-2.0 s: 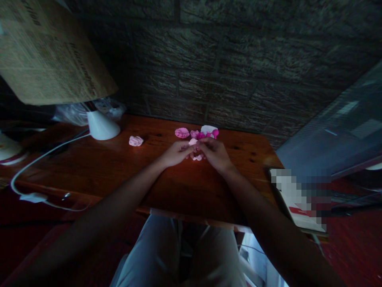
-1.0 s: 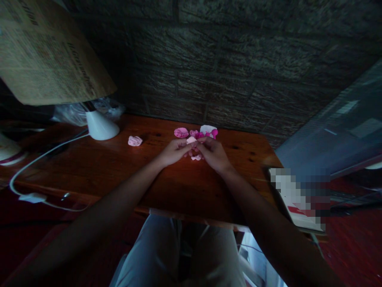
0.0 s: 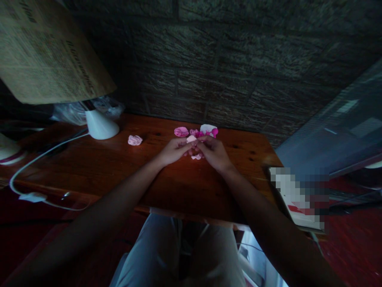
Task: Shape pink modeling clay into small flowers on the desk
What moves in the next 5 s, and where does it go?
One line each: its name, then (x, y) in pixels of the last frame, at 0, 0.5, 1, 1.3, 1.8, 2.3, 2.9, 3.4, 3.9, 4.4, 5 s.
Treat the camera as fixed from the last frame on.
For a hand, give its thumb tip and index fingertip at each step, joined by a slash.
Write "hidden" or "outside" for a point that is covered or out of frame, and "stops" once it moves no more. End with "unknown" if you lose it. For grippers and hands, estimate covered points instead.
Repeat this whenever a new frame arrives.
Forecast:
pale pink clay flower: (192, 140) (191, 139) (191, 139) (191, 140) (192, 147) stops
left hand: (198, 142)/(194, 150) (198, 143)/(194, 151) (197, 143)/(193, 151) (196, 144)/(192, 152) (194, 151)/(192, 158) stops
right hand: (193, 140)/(194, 143) (193, 141)/(194, 143) (192, 141)/(194, 143) (192, 143)/(193, 144) (190, 147)/(190, 149) stops

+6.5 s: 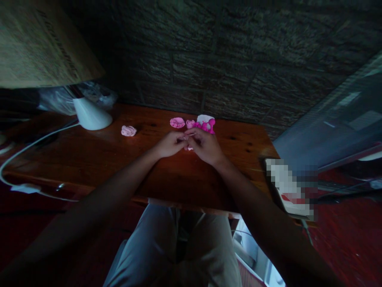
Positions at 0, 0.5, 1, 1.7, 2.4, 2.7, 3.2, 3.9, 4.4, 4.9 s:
left hand: (188, 143)/(187, 148) (192, 138)/(190, 142) (190, 133)/(190, 138) (191, 134)/(189, 139) (191, 134)/(189, 139) (191, 136)/(189, 141) (193, 141)/(190, 146) (190, 134)/(187, 137) (188, 133)/(186, 131) (189, 133)/(188, 133)
right hand: (185, 138)/(182, 137) (190, 130)/(189, 133) (193, 127)/(191, 130) (188, 128)/(189, 134) (187, 129)/(187, 135) (186, 129)/(188, 135) (185, 132)/(187, 139) (188, 132)/(188, 134) stops

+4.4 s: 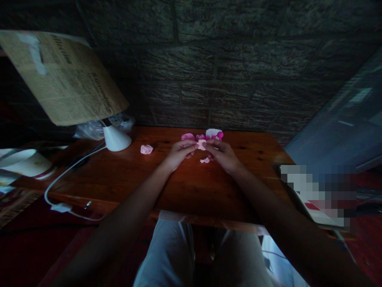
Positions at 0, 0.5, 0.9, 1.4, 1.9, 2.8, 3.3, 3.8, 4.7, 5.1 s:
pale pink clay flower: (202, 144) (202, 149) stops
left hand: (201, 147)/(198, 146) (201, 148)/(200, 147) (202, 148)/(199, 148) (202, 148)/(200, 149) (202, 148)/(199, 149) (202, 147)/(200, 151) stops
right hand: (200, 145)/(202, 146) (201, 146)/(202, 148) (199, 149)/(201, 150) (200, 149)/(201, 152) (199, 151)/(200, 151) (199, 151)/(199, 152) (198, 151)/(198, 152) (198, 152)/(198, 153) (199, 146)/(199, 150) (200, 146)/(200, 149)

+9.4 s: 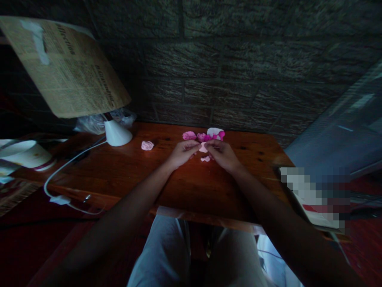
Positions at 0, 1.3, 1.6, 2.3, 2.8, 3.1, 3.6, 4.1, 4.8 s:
pale pink clay flower: (204, 147) (202, 148) (201, 149) (202, 148) (201, 148) (200, 149) (201, 146) (202, 145) (217, 148)
left hand: (204, 146)/(201, 149) (204, 145)/(200, 150) (204, 145)/(200, 151) (204, 145)/(199, 151) (204, 145)/(201, 149) (203, 145)/(201, 147) (204, 145)/(200, 152) (204, 147)/(197, 153) (208, 156)/(207, 155)
right hand: (202, 144)/(202, 147) (200, 146)/(200, 150) (200, 147)/(200, 150) (200, 146)/(200, 151) (199, 147)/(201, 152) (199, 147)/(199, 152) (197, 145)/(200, 151) (200, 146)/(200, 149) (216, 147)/(220, 153)

